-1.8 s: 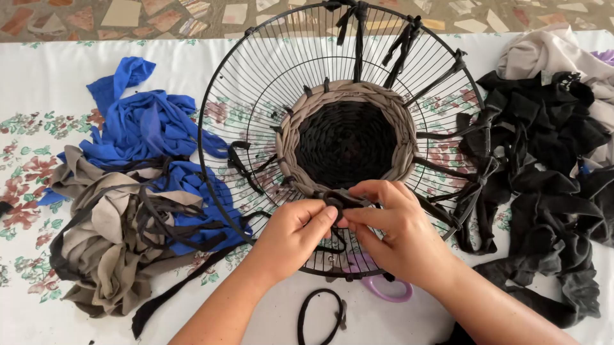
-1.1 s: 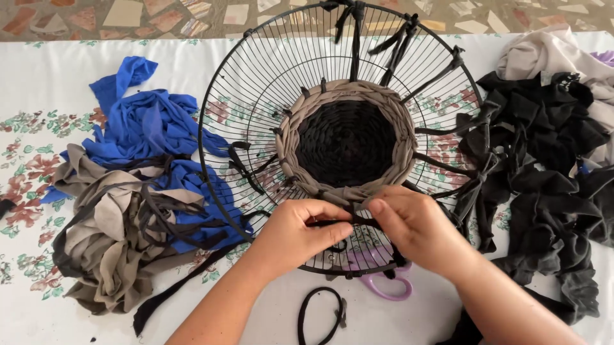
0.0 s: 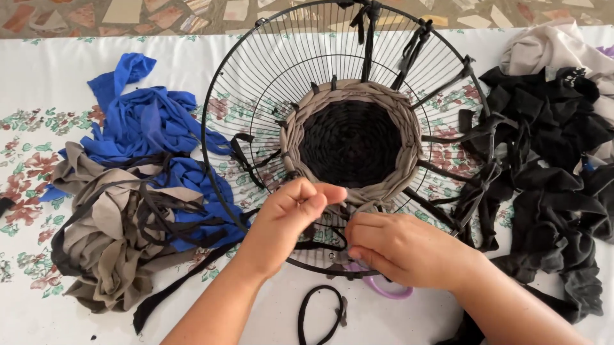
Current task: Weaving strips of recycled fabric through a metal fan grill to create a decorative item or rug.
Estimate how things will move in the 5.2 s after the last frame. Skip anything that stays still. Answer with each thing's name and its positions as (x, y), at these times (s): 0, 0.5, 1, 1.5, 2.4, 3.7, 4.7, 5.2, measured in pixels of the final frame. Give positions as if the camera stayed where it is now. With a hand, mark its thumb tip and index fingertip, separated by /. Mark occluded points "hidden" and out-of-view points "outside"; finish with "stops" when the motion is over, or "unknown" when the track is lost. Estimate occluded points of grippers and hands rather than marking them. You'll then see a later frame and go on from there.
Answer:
black fabric strip: (336, 217) (334, 218) (334, 217) (351, 210) (335, 224) (350, 218) (351, 226) (372, 238)
left hand: (321, 197)/(318, 213) (283, 169)/(288, 184) (273, 167)/(276, 186) (347, 225)/(329, 212) (305, 180)/(300, 208) (351, 225)/(335, 212) (343, 224)/(358, 203) (343, 228)/(358, 215)
right hand: (353, 257)/(356, 248) (372, 244)/(385, 240) (377, 232)/(396, 235) (395, 193)/(397, 205) (357, 271)/(374, 264) (401, 236)/(397, 253) (388, 260)/(392, 278) (392, 245)/(382, 266)

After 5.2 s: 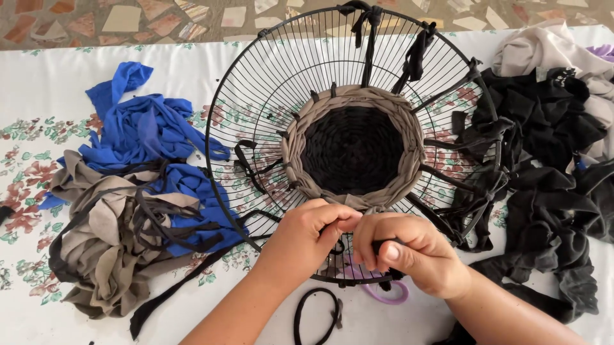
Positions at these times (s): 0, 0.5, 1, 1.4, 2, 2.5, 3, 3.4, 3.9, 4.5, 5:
black wire fan grill with woven fabric basket: (353, 146) (354, 147) (353, 146) (350, 145) (317, 120) (333, 125) (330, 120) (333, 123) stops
purple-handled scissors: (372, 278) (372, 278) (372, 278) (372, 278) (372, 278) (366, 282) (344, 260) (337, 232) (347, 217) (346, 219) (356, 223)
black fabric strip: (369, 240) (359, 217) (352, 210) (337, 222) (304, 183) (289, 174) (267, 149) (274, 148) (298, 166) (305, 176) (290, 174)
left hand: (341, 230)/(356, 217) (337, 222)/(340, 213) (336, 217)/(336, 214) (353, 216)/(345, 231) (316, 179)/(313, 172) (305, 175)/(303, 163) (270, 153)/(257, 149) (270, 151)/(250, 147) (297, 175)/(288, 163) (303, 181)/(306, 178) (287, 173)/(291, 167)
right hand: (388, 247)/(379, 268) (360, 234)/(371, 222) (376, 209)/(366, 201) (357, 273)/(332, 256) (374, 273)/(373, 259) (405, 294)/(406, 279) (391, 281)/(388, 273) (391, 245)/(352, 276) (387, 236)/(353, 252) (382, 242)/(350, 253) (378, 255)/(362, 256)

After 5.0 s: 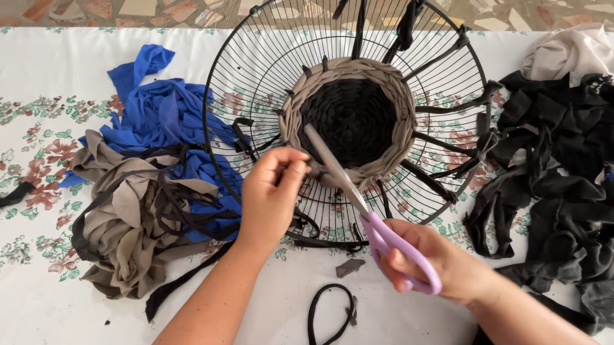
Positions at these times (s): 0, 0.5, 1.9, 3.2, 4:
black wire fan grill with woven fabric basket: (346, 119) (347, 121) (357, 126) stops
purple-handled scissors: (369, 217) (371, 265) (358, 261) stops
black fabric strip: (385, 199) (385, 199) (351, 229) stops
left hand: (300, 163)/(305, 158) (337, 190)/(340, 188) (346, 241)/(334, 238) stops
right hand: (389, 250)/(372, 251) (411, 278)/(402, 254) (365, 248)/(363, 239) stops

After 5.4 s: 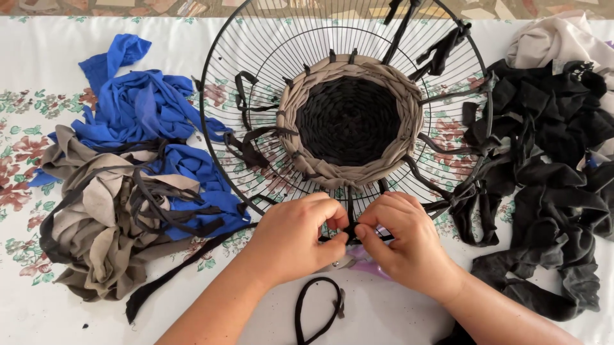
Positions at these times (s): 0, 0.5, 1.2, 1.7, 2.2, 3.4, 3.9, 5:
black wire fan grill with woven fabric basket: (348, 119) (351, 117) (349, 119) (344, 115) (345, 116) (344, 115) (344, 115) (360, 127)
purple-handled scissors: (355, 262) (355, 262) (355, 262) (355, 262) (355, 262) (355, 262) (355, 262) (358, 241)
black fabric strip: (350, 228) (349, 228) (349, 229) (354, 223) (353, 224) (349, 222) (349, 246) (265, 154)
left hand: (344, 242)/(336, 230) (342, 243)/(332, 233) (342, 240)/(334, 233) (348, 228)/(335, 206) (347, 223)/(327, 201) (348, 226)/(344, 217) (359, 227)/(380, 213) (269, 149)/(270, 116)
right hand: (361, 233)/(367, 233) (360, 238)/(365, 230) (359, 240)/(363, 233) (367, 227)/(369, 220) (360, 238)/(371, 229) (405, 192)/(390, 172) (355, 299)/(341, 288) (377, 300)/(372, 274)

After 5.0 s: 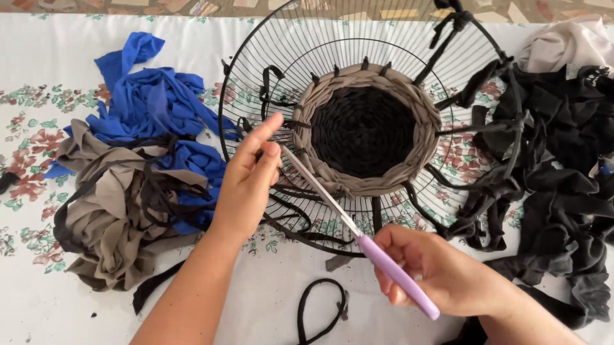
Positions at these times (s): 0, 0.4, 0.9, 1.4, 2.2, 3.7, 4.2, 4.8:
black wire fan grill with woven fabric basket: (366, 127) (356, 119) (361, 120) (359, 120) (350, 117) (363, 110) (358, 105) (358, 107)
purple-handled scissors: (363, 241) (388, 208) (347, 237) (352, 223) (357, 224) (365, 265) stops
black fabric strip: (272, 153) (283, 147) (281, 149) (303, 161) (332, 184) (367, 175) (359, 168) (362, 166)
left hand: (277, 148)/(278, 116) (285, 155)/(262, 114) (282, 153)/(257, 127) (308, 172)/(274, 150) (331, 199)/(313, 185) (364, 188)/(356, 184) (346, 170)/(341, 163) (352, 176)/(360, 160)
right hand: (381, 300)/(376, 274) (424, 249)/(381, 245) (393, 274)/(350, 280) (399, 260)/(344, 259) (409, 262)/(352, 262) (376, 185)/(373, 176) (377, 170)/(379, 159) (374, 168)/(371, 160)

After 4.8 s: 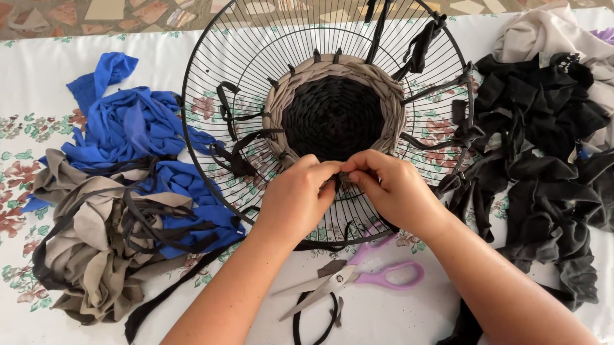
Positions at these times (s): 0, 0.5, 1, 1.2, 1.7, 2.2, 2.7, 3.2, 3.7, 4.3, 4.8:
black wire fan grill with woven fabric basket: (332, 117) (331, 117) (329, 116) (325, 116) (327, 116) (327, 116) (326, 116) (335, 122) (337, 126) (345, 128) (348, 123)
black fabric strip: (342, 175) (341, 170) (338, 177) (334, 178) (336, 180) (332, 183) (331, 180) (332, 194) (321, 179) (348, 210) (331, 216)
left hand: (332, 185)/(338, 169) (331, 171)/(336, 155) (336, 183)/(342, 171) (330, 186)/(337, 165) (330, 182)/(325, 160) (324, 180)/(326, 173) (323, 185)/(327, 175) (327, 192)/(329, 182) (318, 174)/(320, 169) (340, 170)/(331, 184) (329, 175)/(336, 181)
right hand: (353, 176)/(350, 168) (359, 186)/(353, 166) (351, 188)/(353, 176) (351, 180)/(364, 179) (351, 191)/(352, 185) (351, 202)/(350, 195) (344, 188)/(346, 177) (343, 215)/(337, 210) (366, 289)/(358, 285) (371, 205)/(366, 194) (340, 231)/(327, 217)

